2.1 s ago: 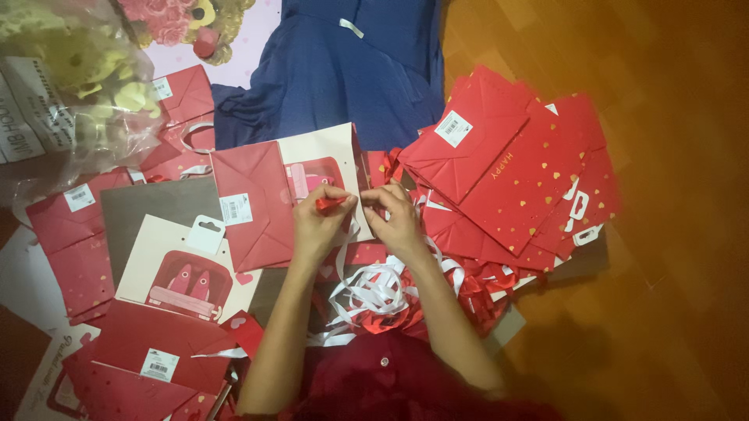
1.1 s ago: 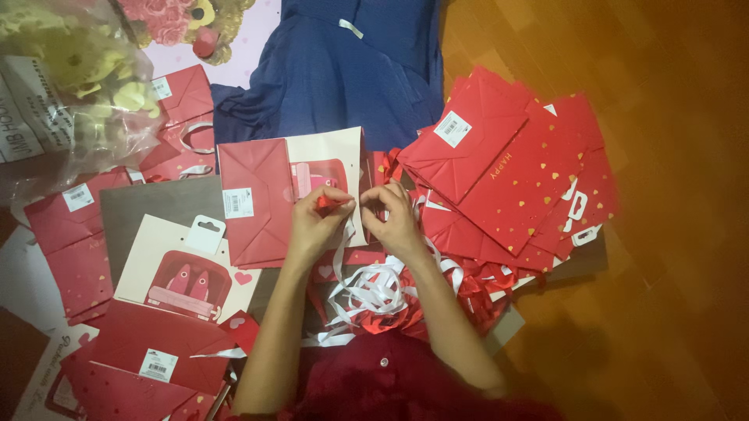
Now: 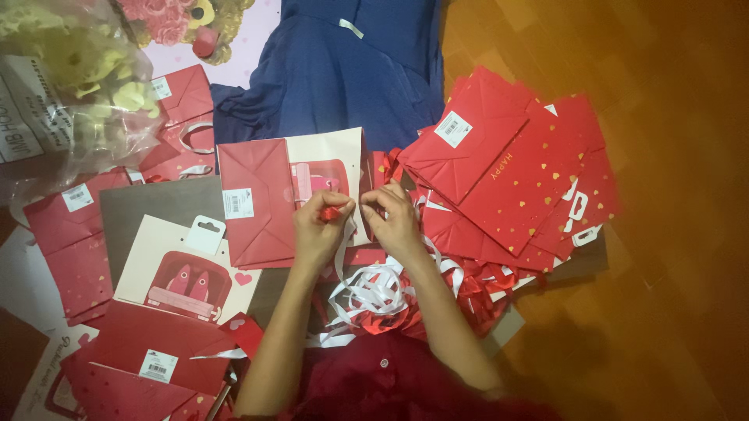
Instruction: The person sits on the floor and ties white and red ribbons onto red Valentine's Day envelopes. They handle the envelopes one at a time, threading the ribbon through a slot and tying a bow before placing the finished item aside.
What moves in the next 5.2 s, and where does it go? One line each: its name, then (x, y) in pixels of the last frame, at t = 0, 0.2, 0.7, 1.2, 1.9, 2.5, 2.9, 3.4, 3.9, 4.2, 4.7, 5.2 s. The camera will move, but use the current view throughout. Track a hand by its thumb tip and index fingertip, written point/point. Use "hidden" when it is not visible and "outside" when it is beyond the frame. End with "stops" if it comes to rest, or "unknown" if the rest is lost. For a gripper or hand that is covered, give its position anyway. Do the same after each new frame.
cream "Packed with Love" gift bag: (293, 196) (293, 196) (294, 195) (299, 181) (322, 212) (315, 210) (313, 208) (315, 206) (317, 205) stops
white ribbon: (344, 243) (344, 244) (346, 243) (345, 248) (378, 215) (378, 208) (379, 191) (382, 200) (383, 193) (379, 207) (382, 200) (373, 201)
red ribbon: (330, 214) (331, 212) (321, 207) (315, 221) (350, 265) (368, 207) (376, 207) (373, 198) (374, 198) (364, 199) (358, 196) (353, 192)
left hand: (351, 204)/(347, 203) (350, 204)/(346, 203) (345, 200)/(341, 202) (348, 212)/(342, 211) (356, 275)/(380, 254) (375, 213)/(369, 200) (378, 214)/(366, 175) (381, 197)/(379, 186) (376, 202)/(376, 179) (378, 203)/(375, 191) (383, 196)/(374, 198) (371, 197)/(369, 200)
right hand: (365, 209)/(366, 201) (364, 206)/(366, 200) (367, 197)/(367, 191) (376, 200)/(373, 191) (394, 208)/(391, 209) (393, 197)/(385, 188) (389, 197)/(386, 181) (392, 198)/(392, 175) (390, 200)/(391, 174) (386, 203)/(383, 174) (383, 201)/(384, 173) (381, 204)/(375, 180)

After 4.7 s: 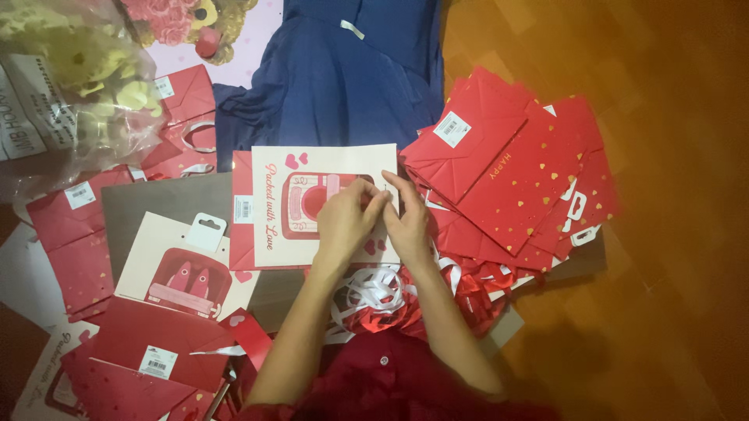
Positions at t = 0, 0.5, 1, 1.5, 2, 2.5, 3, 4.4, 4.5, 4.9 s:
cream "Packed with Love" gift bag: (325, 205) (324, 204) (323, 215) (326, 202) (321, 195) (317, 195) (317, 193) (305, 193) (306, 193) (311, 185)
white ribbon: (384, 199) (375, 199) (375, 213) (378, 223) (372, 207) (360, 199) (360, 198) (359, 205) stops
red ribbon: (361, 194) (356, 191) (358, 198) (361, 207) (348, 198) hidden hidden hidden hidden (347, 182)
left hand: (385, 194)/(376, 196) (373, 195)/(371, 198) (376, 192)/(380, 205) (384, 201)/(383, 208) (372, 189)/(373, 191) (371, 191)/(365, 189) (374, 195)/(367, 186) (347, 186)/(354, 184) (349, 183)/(358, 180) (340, 176)/(350, 173)
right hand: (385, 199)/(386, 172) (383, 202)/(377, 178) (383, 201)/(375, 180) (388, 201)/(399, 169) (392, 198)/(385, 184) (379, 193)/(373, 190) (383, 191)/(379, 184) (374, 195)/(374, 190) (374, 193)/(374, 188) (366, 208)/(384, 169)

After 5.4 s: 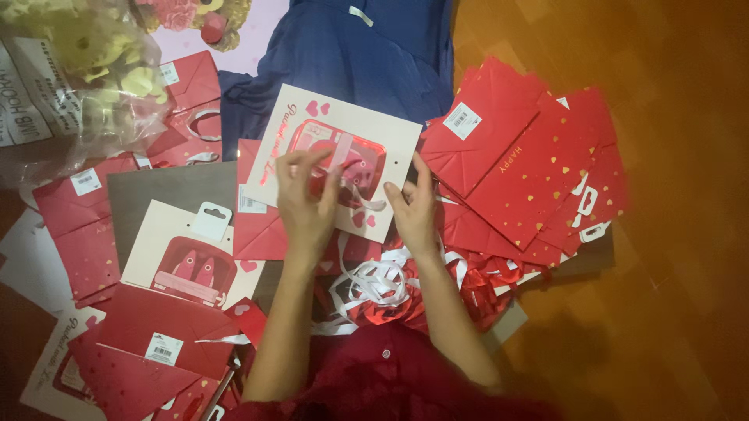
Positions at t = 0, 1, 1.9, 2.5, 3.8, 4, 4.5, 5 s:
white ribbon: (365, 203) (355, 219) (350, 220) (353, 228) (362, 197) (362, 199) (362, 204) (354, 197)
red ribbon: (331, 172) (333, 164) (335, 155) (318, 160) (325, 168) (325, 169) (326, 172) (317, 171)
left hand: (337, 167)/(327, 149) (366, 189)/(365, 187) (351, 180)/(350, 181) (368, 196)/(367, 193) (378, 196)/(376, 187) (378, 199)/(379, 196) (375, 201)/(377, 201) (364, 194)/(364, 197)
right hand: (389, 185)/(410, 150) (387, 198)/(384, 184) (369, 196)/(381, 156) (366, 197)/(360, 182) (399, 178)/(403, 165) (402, 178)/(405, 163) (395, 184)/(405, 163) (395, 185)/(391, 182)

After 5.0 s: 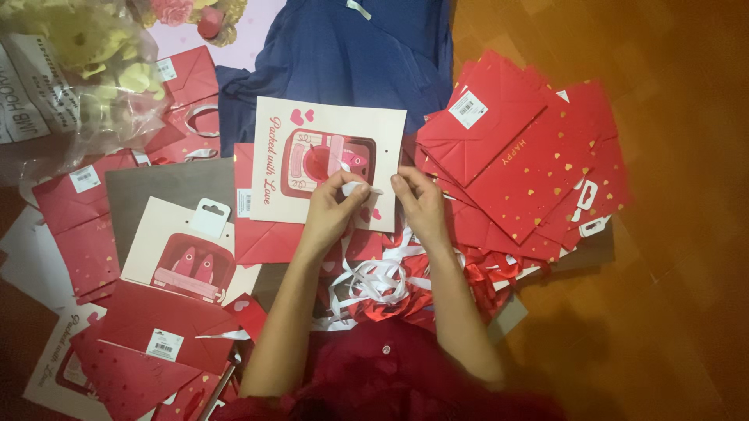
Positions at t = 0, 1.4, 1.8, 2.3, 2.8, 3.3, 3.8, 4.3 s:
white ribbon: (353, 192) (356, 203) (371, 191) (366, 202) stops
left hand: (364, 189)/(363, 192) (355, 185)/(349, 181) (383, 198)/(375, 184) (371, 186)/(366, 188) (374, 191)/(373, 186) (378, 194)/(375, 190) (378, 200)/(373, 202) (379, 198)/(374, 198)
right hand: (395, 179)/(390, 176) (382, 189)/(383, 183) (387, 183)/(392, 194) (386, 183)/(395, 195) (394, 192)/(385, 188) (389, 191)/(385, 185) (392, 195)/(386, 192) (388, 199)/(387, 192)

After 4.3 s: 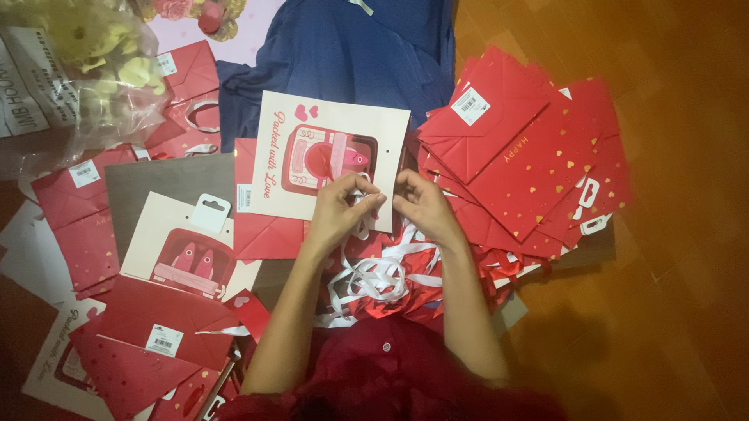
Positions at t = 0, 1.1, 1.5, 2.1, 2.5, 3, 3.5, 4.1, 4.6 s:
cream "Packed with Love" gift bag: (329, 160) (328, 161) (328, 160) (329, 161) (329, 160) (329, 163) (323, 170) (321, 171) (341, 132)
white ribbon: (363, 205) (364, 210) (364, 211) (365, 210) (365, 198) (370, 193) (375, 212) (400, 235) (411, 248)
left hand: (380, 197)/(376, 196) (373, 191)/(372, 196) (376, 193)/(373, 195) (369, 188)/(369, 192) (367, 185)/(364, 187) (372, 195)/(371, 195) (382, 222)/(376, 225) (399, 253)/(391, 254) (407, 259)/(406, 260)
right hand: (389, 198)/(389, 191) (392, 199)/(387, 195) (391, 198)/(385, 190) (389, 198)/(387, 192) (392, 184)/(393, 194) (389, 185)/(392, 196) (388, 189)/(386, 195) (390, 186)/(385, 190) (404, 186)/(400, 194)

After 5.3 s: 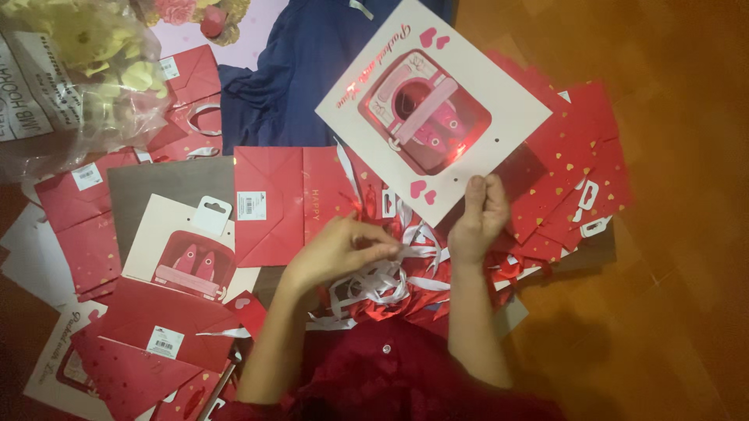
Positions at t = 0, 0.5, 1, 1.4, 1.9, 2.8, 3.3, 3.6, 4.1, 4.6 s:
cream "Packed with Love" gift bag: (429, 113) (417, 133) (429, 122) (455, 133) (472, 136) (513, 148) (526, 147) stops
left hand: (391, 252)/(395, 247) (387, 211)/(384, 206) (396, 205)/(416, 186) (416, 197)/(432, 170) (452, 202)/(474, 182) (462, 206)/(483, 186) (458, 210)/(480, 189) (448, 209)/(466, 185) (426, 202)/(437, 168) (397, 206)/(400, 169)
right hand: (477, 178)/(473, 202) (469, 184)/(464, 209) (468, 188)/(461, 210) (481, 194)/(470, 215) (488, 200)/(475, 218) (525, 203)/(539, 190) (504, 205)/(516, 190) (475, 201)/(477, 188) (446, 192)/(452, 175) (411, 196)/(416, 173)

